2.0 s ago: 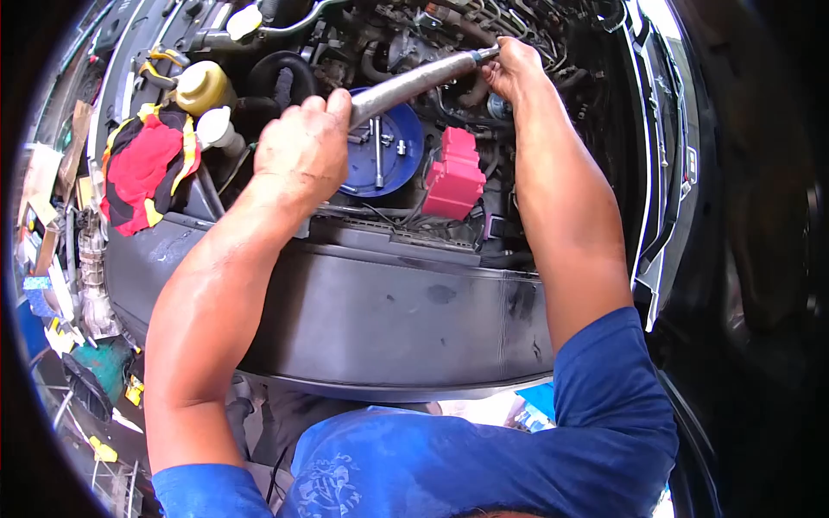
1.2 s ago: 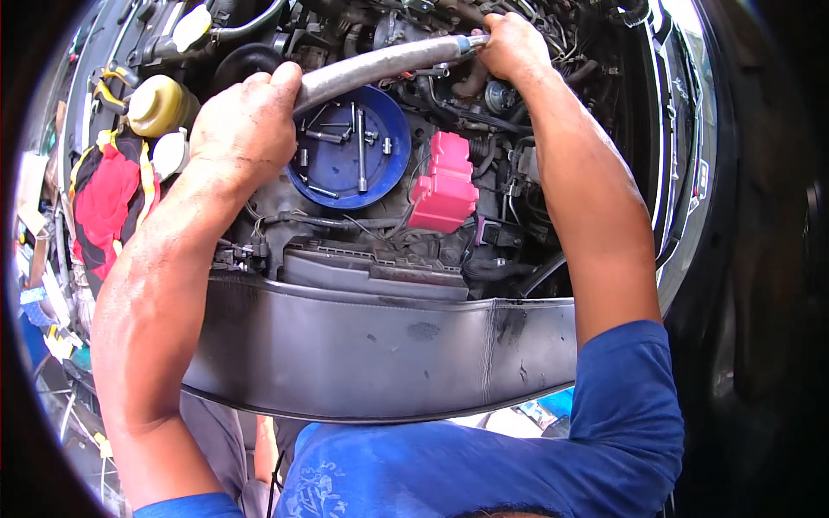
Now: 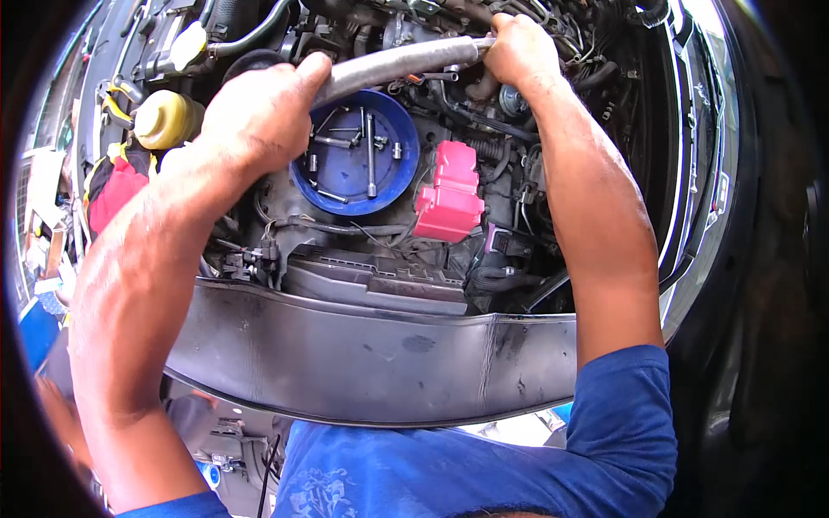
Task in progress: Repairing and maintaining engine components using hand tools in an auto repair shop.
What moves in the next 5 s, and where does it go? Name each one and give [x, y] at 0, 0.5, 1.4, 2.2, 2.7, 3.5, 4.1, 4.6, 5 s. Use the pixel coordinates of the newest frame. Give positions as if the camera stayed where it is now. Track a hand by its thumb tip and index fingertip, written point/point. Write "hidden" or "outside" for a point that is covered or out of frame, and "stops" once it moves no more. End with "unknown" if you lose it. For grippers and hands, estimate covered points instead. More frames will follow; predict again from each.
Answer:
ratchet wrench with steel pipe extension: [389, 63] [505, 143] [411, 101] [487, 145] [410, 88] [395, 91] [394, 80] [422, 84] outside
left hand: [293, 102]/[311, 77] [500, 267]/[467, 217] [334, 170]/[349, 124] [463, 256]/[435, 183] [338, 148]/[342, 123] [320, 145]/[331, 114] [316, 132]/[325, 106] [330, 147]/[342, 98] [276, 7]/outside
right hand: [493, 44]/[497, 32] [505, 52]/[502, 33] [499, 42]/[500, 38] [498, 46]/[503, 35] [500, 45]/[501, 31] [497, 49]/[495, 40] [496, 45]/[491, 35] [521, 38]/[518, 24] [495, 17]/[504, 8]

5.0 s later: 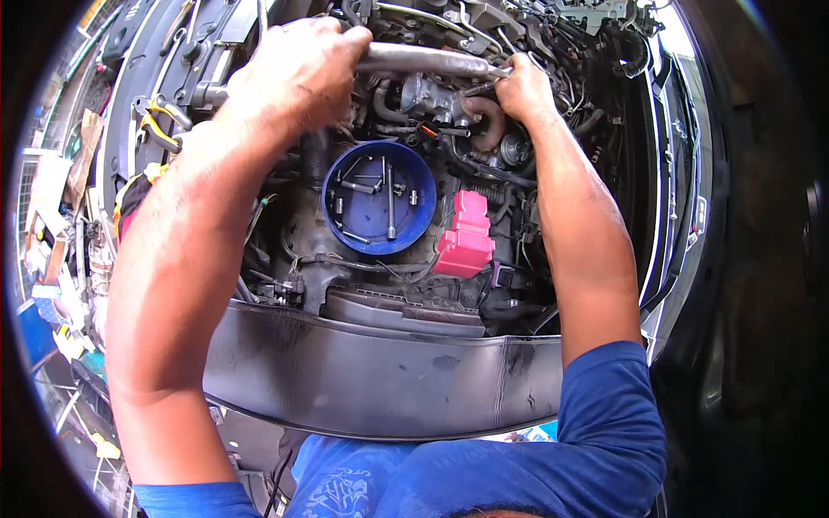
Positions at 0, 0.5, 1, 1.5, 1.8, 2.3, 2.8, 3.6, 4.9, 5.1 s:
ratchet wrench with steel pipe extension: [409, 60] [411, 79] [435, 125] [417, 34] [434, 111] [428, 81] [425, 72] [426, 67] [456, 152] [508, 161]
left hand: [330, 63]/[364, 33] [326, 106]/[335, 82] [381, 192]/[378, 145] [338, 24]/[365, 4] [371, 162]/[373, 132] [358, 104]/[369, 73] [358, 85]/[367, 73] [377, 81]/[371, 66] [505, 91]/[498, 99] [506, 85]/[500, 102]
right hand: [500, 76]/[507, 67] [496, 76]/[504, 63] [500, 81]/[505, 65] [485, 74]/[506, 68] [486, 83]/[498, 60] [489, 75]/[511, 60] [485, 73]/[511, 61] [477, 87]/[490, 85] [424, 163]/[424, 155] [504, 202]/[497, 191]

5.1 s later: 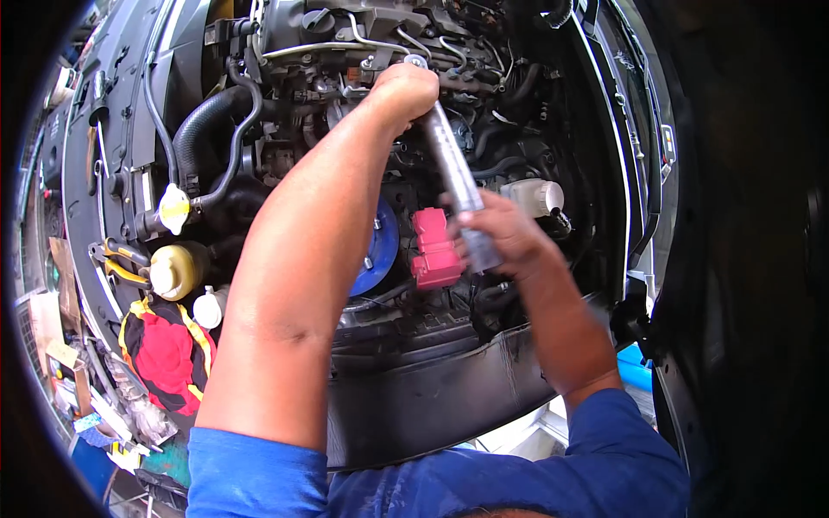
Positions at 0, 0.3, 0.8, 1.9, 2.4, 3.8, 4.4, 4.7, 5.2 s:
ratchet wrench with steel pipe extension: [452, 163] [452, 169] [450, 180] [480, 139] [464, 167] [464, 161] [464, 162] [466, 169] [470, 169]
left hand: [426, 83]/[426, 101] [437, 79]/[430, 97] [460, 128]/[431, 112] [419, 72]/[422, 87] [465, 91]/[452, 95] [439, 79]/[444, 98] [444, 78]/[446, 91] [461, 99]/[444, 100] [462, 108]/[435, 93]
right hand: [459, 211]/[450, 198] [463, 223]/[446, 205] [444, 232]/[431, 222] [511, 199]/[516, 173] [471, 227]/[450, 215] [477, 221]/[477, 203] [474, 220]/[467, 201] [475, 224]/[457, 209] [469, 232]/[458, 217]

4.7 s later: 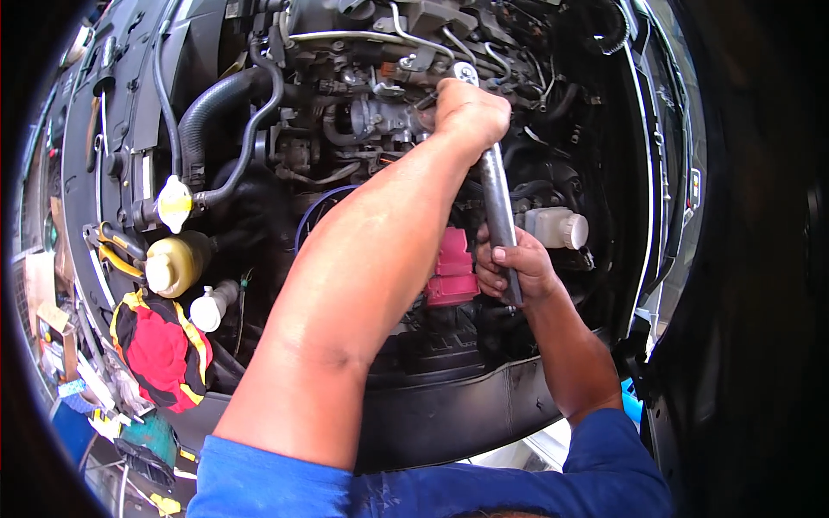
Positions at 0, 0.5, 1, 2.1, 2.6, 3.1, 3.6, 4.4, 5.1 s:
ratchet wrench with steel pipe extension: [495, 189] [499, 189] [499, 192] [503, 177] [501, 187] [504, 190] [490, 183] [500, 212] [462, 217]
left hand: [498, 112]/[480, 111] [496, 121]/[469, 100] [503, 120]/[476, 99] [485, 93]/[482, 109] [497, 126]/[473, 104] [504, 122]/[476, 100] [482, 84]/[454, 106] [486, 87]/[473, 99] [485, 95]/[472, 108]
right hand: [499, 253]/[481, 232] [491, 260]/[480, 240] [484, 260]/[474, 240] [513, 237]/[515, 208] [491, 252]/[485, 232] [488, 254]/[486, 235] [483, 247]/[481, 226] [492, 270]/[490, 252] [437, 265]/[434, 262]

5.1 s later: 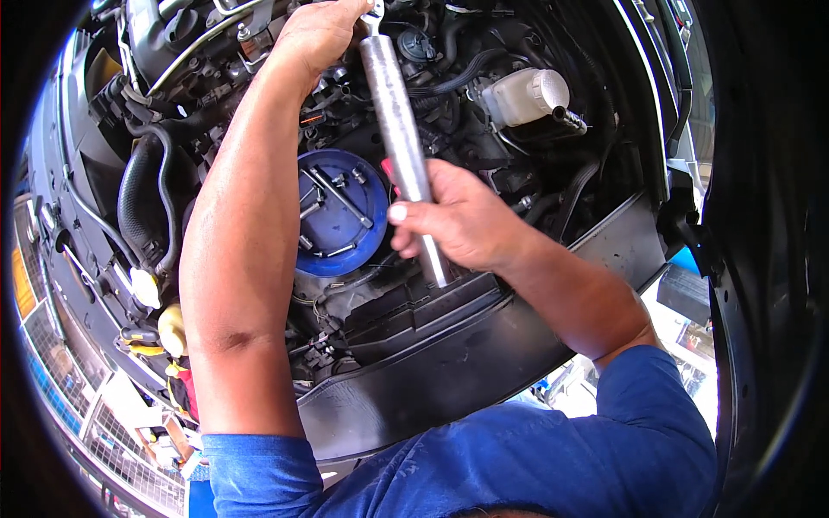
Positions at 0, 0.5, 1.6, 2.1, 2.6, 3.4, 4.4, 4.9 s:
ratchet wrench with steel pipe extension: [402, 136] [378, 133] [425, 110] [433, 105] [441, 87] [256, 39] [258, 80] [254, 84]
left hand: [363, 1]/[363, 20] [332, 7]/[339, 25] [458, 147]/[425, 131] [482, 162]/[439, 133] [508, 164]/[446, 125] [197, 89]/[180, 81] [212, 170]/[209, 149] [209, 173]/[201, 160]
right hand: [388, 205]/[392, 199] [379, 209]/[382, 195] [455, 210]/[436, 160] [401, 35]/[354, 23] [396, 25]/[374, 27] [368, 16]/outside [348, 17]/[341, 3] [341, 24]/[344, 3]

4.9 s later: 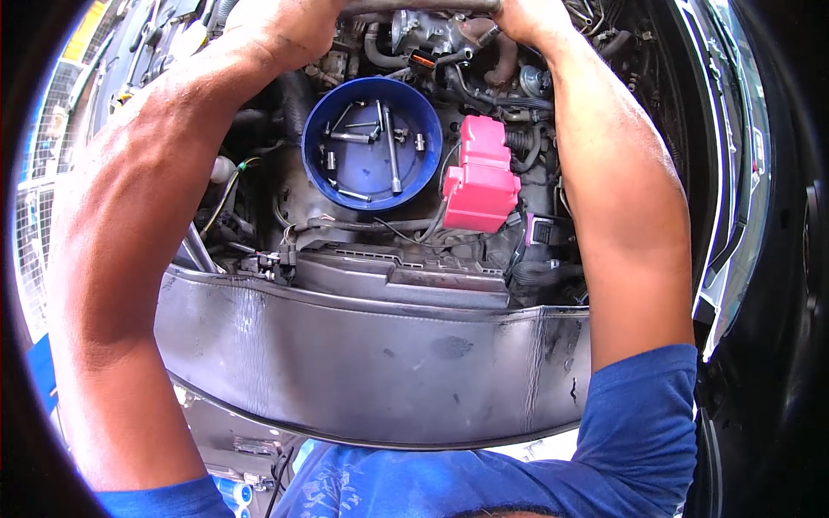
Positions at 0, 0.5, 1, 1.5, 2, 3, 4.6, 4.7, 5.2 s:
ratchet wrench with steel pipe extension: [404, 4] outside [421, 30] [138, 119] [131, 110] [120, 127] stops
left hand: [328, 12]/[331, 1] [328, 15]/[333, 6] [296, 89]/[300, 51] [117, 211]/[99, 182] [129, 190]/[108, 163] [185, 199]/[169, 178] [169, 218]/[159, 195] stops
right hand: [498, 14]/[509, 4] [503, 16]/[508, 7] outside [173, 24]/[158, 25] [171, 58]/[173, 40] [399, 135]/[397, 130] [509, 120]/[508, 117] stops

